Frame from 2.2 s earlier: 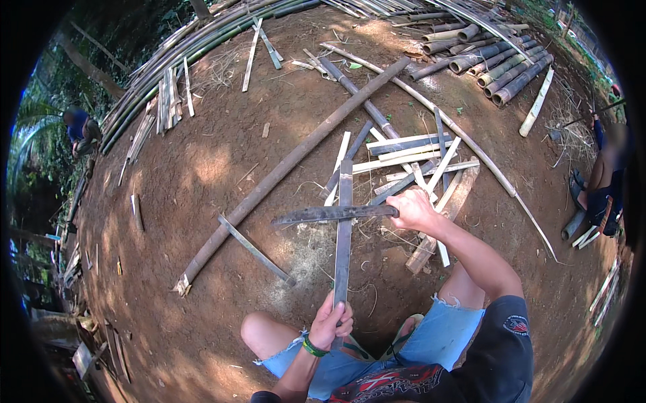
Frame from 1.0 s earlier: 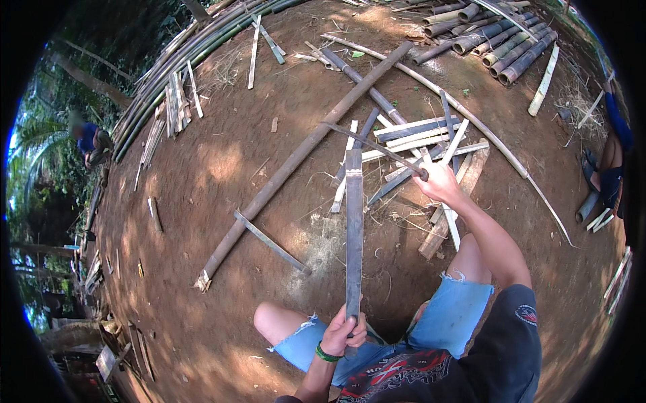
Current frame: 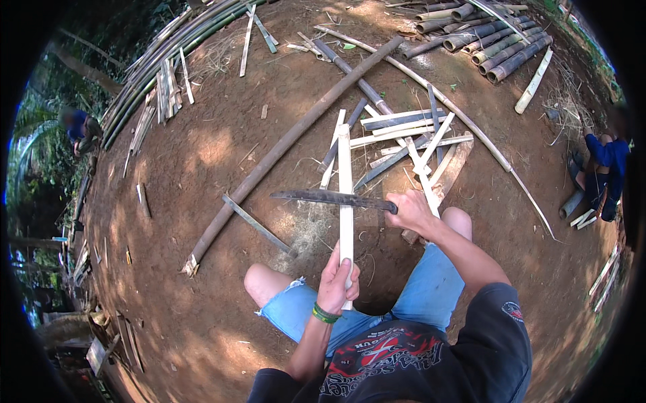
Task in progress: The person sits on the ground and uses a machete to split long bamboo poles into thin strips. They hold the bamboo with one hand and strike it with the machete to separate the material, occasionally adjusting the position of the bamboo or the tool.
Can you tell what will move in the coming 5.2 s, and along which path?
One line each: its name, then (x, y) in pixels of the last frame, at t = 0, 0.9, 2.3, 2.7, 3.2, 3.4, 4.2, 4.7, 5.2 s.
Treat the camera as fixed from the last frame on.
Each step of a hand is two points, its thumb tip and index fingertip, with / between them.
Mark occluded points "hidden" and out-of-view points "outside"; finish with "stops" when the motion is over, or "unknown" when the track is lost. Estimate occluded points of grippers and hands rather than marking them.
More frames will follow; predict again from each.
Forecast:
machete: (341, 199) (357, 233) (363, 236) (371, 233) (372, 231) (369, 230) (372, 226) (373, 234) (373, 222)
flat bamboo strip with dark back: (346, 217) (333, 257) (322, 225) stops
left hand: (347, 259)/(342, 238) (320, 281)/(325, 265) (299, 218)/(299, 234) (303, 216)/(302, 232) (305, 218)/(302, 233) (308, 216)/(305, 231) stops
right hand: (387, 214)/(391, 207) (372, 252)/(378, 253) (378, 261)/(383, 262) (381, 261)/(386, 263) (383, 260)/(386, 260) (381, 256)/(386, 260) stops

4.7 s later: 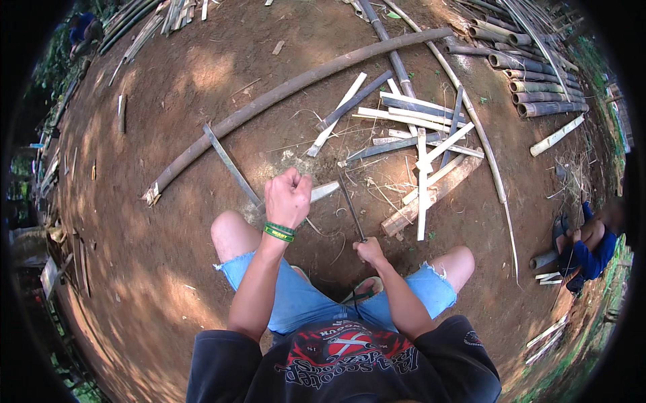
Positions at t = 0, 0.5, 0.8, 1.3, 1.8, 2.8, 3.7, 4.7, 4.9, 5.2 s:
machete: (353, 214) (357, 201) (353, 207) (355, 190) (353, 203) (355, 185) (378, 143) (412, 77) (412, 71) (414, 43)
flat bamboo strip with dark back: (315, 194) (314, 195) (315, 196) (312, 198) (317, 197) (313, 198) (336, 200) (329, 199) (331, 194) (334, 169)
left hand: (305, 180)/(297, 193) (300, 180)/(293, 192) (305, 181)/(296, 192) (304, 182)/(296, 193) (310, 180)/(300, 192) (306, 181)/(297, 194) (312, 260)/(315, 241) (297, 272)/(291, 265) (294, 263)/(291, 248) (296, 239)/(304, 217)
right hand: (357, 240)/(361, 246) (359, 238)/(362, 245) (357, 244)/(361, 249) (356, 234)/(358, 241) (359, 235)/(362, 242) (355, 232)/(356, 240) (347, 185)/(343, 186) (372, 118)/(375, 120) (380, 117)/(382, 118) (389, 95)/(389, 93)

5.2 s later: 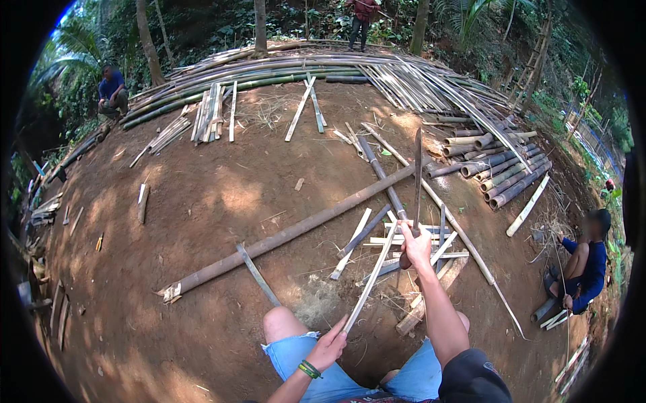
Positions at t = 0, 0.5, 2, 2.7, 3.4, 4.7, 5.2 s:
machete: (418, 186) (359, 243) (340, 279) (416, 194) (370, 230) (389, 233) (363, 269)
flat bamboo strip with dark back: (371, 280) (367, 248) (373, 255) (367, 289) (385, 255) (375, 276) (374, 283)
left hand: (346, 334)/(348, 318) (358, 282)/(367, 274) (360, 289)/(362, 275) (353, 325)/(359, 314) (380, 291)/(377, 277) (362, 316)/(366, 304) (360, 328)/(364, 315)
right hand: (405, 225)/(403, 223) (398, 265)/(409, 266) (395, 281)/(400, 275) (433, 231)/(437, 230) (408, 260)/(409, 256) (420, 259)/(422, 256) (413, 268)/(415, 264)

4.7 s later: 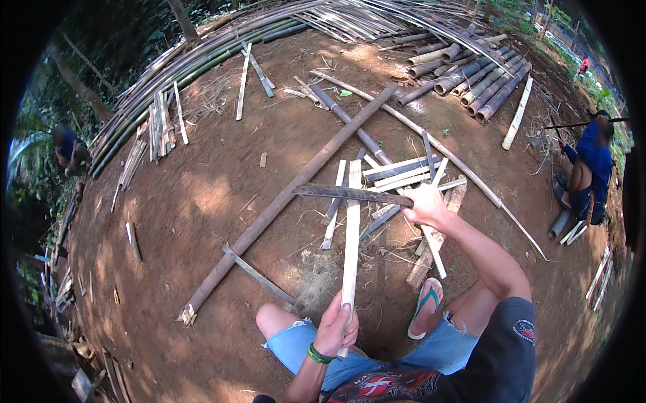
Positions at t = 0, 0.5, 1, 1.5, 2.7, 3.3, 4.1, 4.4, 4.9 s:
machete: (358, 194) (342, 243) (402, 147) (377, 133) (340, 229) (364, 175) (403, 167) (325, 248) (338, 202)
flat bamboo strip with dark back: (351, 254) (354, 260) (349, 255) (370, 259) (361, 262) (288, 228) (373, 216) (362, 205) (363, 233)
left hand: (347, 304)/(351, 287) (350, 315)/(353, 297) (348, 311)/(349, 297) (369, 274)/(369, 256) (361, 283)/(359, 264) (304, 221)/(292, 217) (367, 275)/(371, 248) (371, 268)/(366, 245) (370, 293)/(355, 262)
right hand: (402, 215)/(404, 210) (397, 227)/(400, 220) (410, 193)/(417, 202) (381, 196)/(382, 200) (401, 215)/(404, 209) (384, 232)/(391, 238) (406, 192)/(407, 195) (389, 245)/(393, 237) (398, 226)/(402, 220)

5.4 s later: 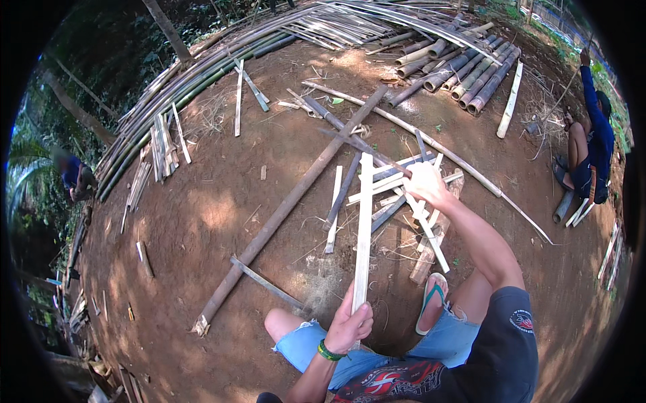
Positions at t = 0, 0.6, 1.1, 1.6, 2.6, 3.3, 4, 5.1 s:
machete: (371, 152) (328, 240) (381, 145) (322, 268) (329, 239) (334, 248) (322, 270) (334, 226)
flat bamboo strip with dark back: (363, 247) (348, 221) (354, 243) (339, 219) (330, 223) (351, 236) (341, 226) (349, 239)
left hand: (368, 305)/(357, 275) (363, 280)/(358, 256) (353, 307)/(356, 287) (346, 271)/(355, 263) (339, 264)/(347, 252) (355, 288)/(351, 270) (343, 275)/(346, 256) (334, 282)/(348, 311)
right hand: (403, 189)/(407, 190) (388, 234)/(390, 227) (410, 178)/(413, 179) (382, 248)/(384, 241) (389, 239)/(392, 234) (395, 237)/(396, 230) (383, 256)/(387, 246) (393, 235)/(399, 232)

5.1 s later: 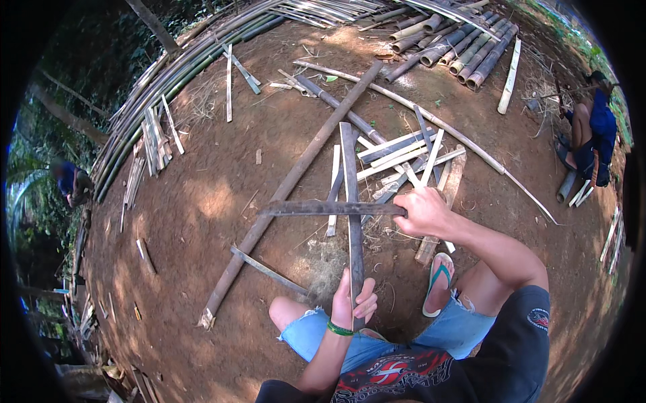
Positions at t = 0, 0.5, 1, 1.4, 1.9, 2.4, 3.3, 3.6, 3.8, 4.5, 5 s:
machete: (338, 209) (331, 258) (332, 250) (361, 173) (346, 198) (331, 235) (416, 203) (425, 215) (428, 218) (424, 216) (424, 215)
flat bamboo strip with dark back: (354, 222) (353, 219) (346, 219) (361, 237) (333, 225) (347, 218) (268, 252) (285, 249) stops
pale bamboo strip: (416, 181) (416, 181) (416, 181) (416, 181) (416, 181) (416, 181) (416, 181) (416, 181) (416, 181) (427, 185) (426, 189)
left hand: (341, 268)/(356, 298) (350, 263)/(363, 250) (348, 267)/(361, 254) (346, 277)/(369, 285) (333, 263)/(352, 258) (345, 271)/(350, 249) (297, 275)/(277, 272) (333, 267)/(320, 258) (367, 248)/(362, 240) (450, 252)/(446, 254) (453, 247)/(448, 253)
right hand: (402, 216)/(407, 212) (394, 250)/(399, 240) (392, 250)/(397, 240) (410, 195)/(415, 191) (403, 209)/(406, 204) (396, 226)/(399, 220) (446, 207)/(449, 203) (446, 216)/(453, 214) (449, 219)/(455, 218) (448, 216)/(447, 216) (445, 212)/(445, 212)

